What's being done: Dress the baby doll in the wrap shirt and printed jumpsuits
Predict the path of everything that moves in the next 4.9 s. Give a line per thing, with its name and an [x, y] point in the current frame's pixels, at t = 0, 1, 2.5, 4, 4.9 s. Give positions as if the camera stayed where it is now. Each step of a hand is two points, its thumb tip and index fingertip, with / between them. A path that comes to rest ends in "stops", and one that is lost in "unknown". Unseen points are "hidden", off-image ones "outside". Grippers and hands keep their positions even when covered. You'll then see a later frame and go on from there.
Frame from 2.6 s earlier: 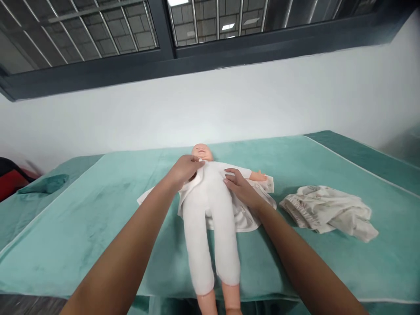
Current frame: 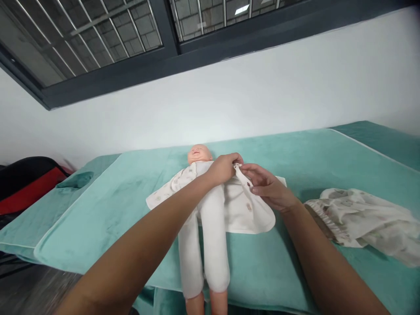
baby doll: [209, 199] [178, 227] [189, 185] hidden hidden
white printed wrap shirt: [233, 197] [179, 204] [206, 169] [193, 187] [193, 187]
white printed baby pants: [364, 220] [364, 220] [364, 220] [305, 227] hidden
left hand: [240, 173]/[243, 170] [175, 228]/[179, 223] [187, 184]/[191, 181] [188, 228]/[193, 225] unknown
right hand: [248, 189]/[241, 168] [224, 229]/[228, 221] [237, 163]/[238, 163] [280, 221]/[280, 215] unknown

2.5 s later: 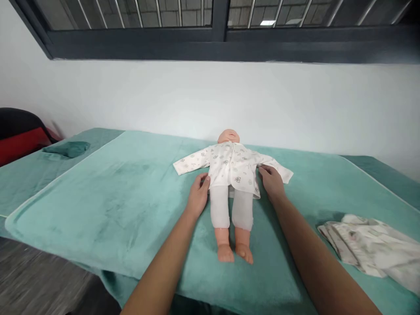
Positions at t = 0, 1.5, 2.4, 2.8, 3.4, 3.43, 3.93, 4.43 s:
white printed baby pants: [373, 249] [336, 237] hidden hidden outside outside outside outside
left hand: [209, 177]/[211, 175] [208, 225]/[213, 222] unknown
right hand: [259, 168]/[257, 168] [327, 236]/[316, 229] unknown

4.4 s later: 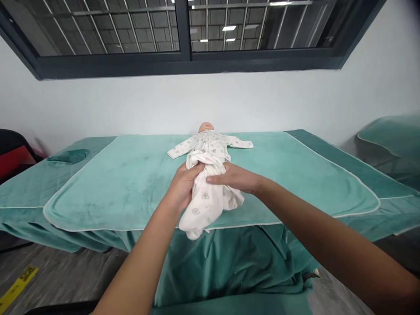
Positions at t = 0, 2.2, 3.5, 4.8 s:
white printed baby pants: [207, 194] [215, 177] [212, 162] [213, 161]
left hand: [208, 164]/[208, 159] [218, 163]/[218, 155] [214, 146]/[211, 149] [210, 166]/[209, 179]
right hand: [209, 176]/[201, 173] [229, 155]/[226, 155] [217, 142]/[220, 140] [211, 146]/[208, 142]

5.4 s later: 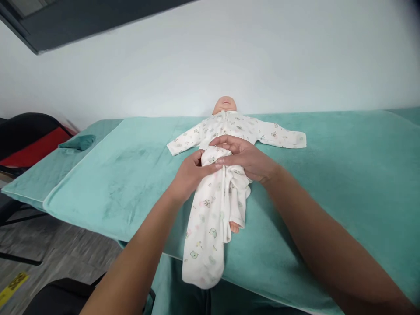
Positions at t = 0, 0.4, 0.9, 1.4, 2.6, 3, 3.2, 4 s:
white printed baby pants: [213, 206] [211, 201] [217, 195] [221, 192] [220, 230] [225, 225] [228, 220] [221, 194]
left hand: [223, 163]/[216, 159] [220, 140]/[214, 147] [217, 155]/[216, 152] [224, 169]/[222, 169] [203, 229]/[202, 222] [202, 219]/[205, 221] [198, 207]/[202, 210] [197, 163]/[197, 165]
right hand: [218, 163]/[210, 147] [213, 170]/[211, 168] [214, 152]/[211, 153] [216, 157]/[213, 154] [217, 207]/[226, 198] [214, 202]/[224, 194] [215, 202]/[219, 193] [221, 171]/[214, 172]

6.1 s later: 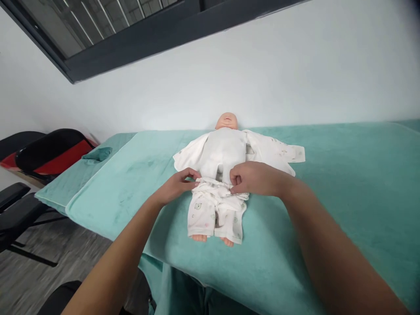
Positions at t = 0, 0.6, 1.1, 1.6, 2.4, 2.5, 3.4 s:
white printed baby pants: [217, 207] [224, 194] [231, 198] [232, 193] [238, 193] [239, 193] [243, 197]
left hand: [201, 183]/[201, 180] [205, 148]/[201, 150] [207, 156]/[204, 161] [202, 154]/[202, 157] [205, 150]/[205, 147] [205, 150]/[206, 147] [211, 148]/[206, 153]
right hand: [235, 191]/[239, 190] [246, 152]/[249, 155] [243, 162]/[246, 164] [240, 159]/[248, 161] [245, 151]/[245, 147] [244, 151]/[243, 147] [221, 135]/[223, 136]

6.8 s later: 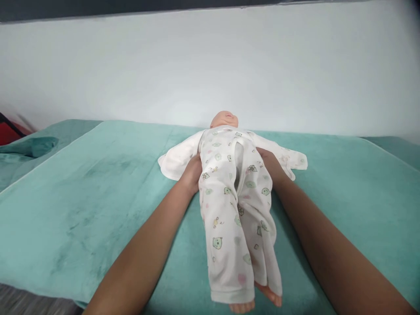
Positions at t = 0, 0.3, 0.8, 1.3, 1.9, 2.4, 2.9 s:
baby doll: [231, 166] [232, 170] [230, 173] [238, 187] stops
white printed baby pants: [235, 203] [233, 202] [229, 196] [233, 204] [243, 245] [240, 222] [246, 227]
left hand: [215, 158]/[217, 158] [213, 181]/[215, 171] [208, 187]/[210, 186] [201, 218]/[204, 213] outside outside/[272, 302] [267, 314]/[275, 306]
right hand: [246, 157]/[241, 154] [252, 187]/[248, 184] [257, 198]/[254, 200] [288, 294]/[278, 273] outside [274, 301]/[268, 293] outside

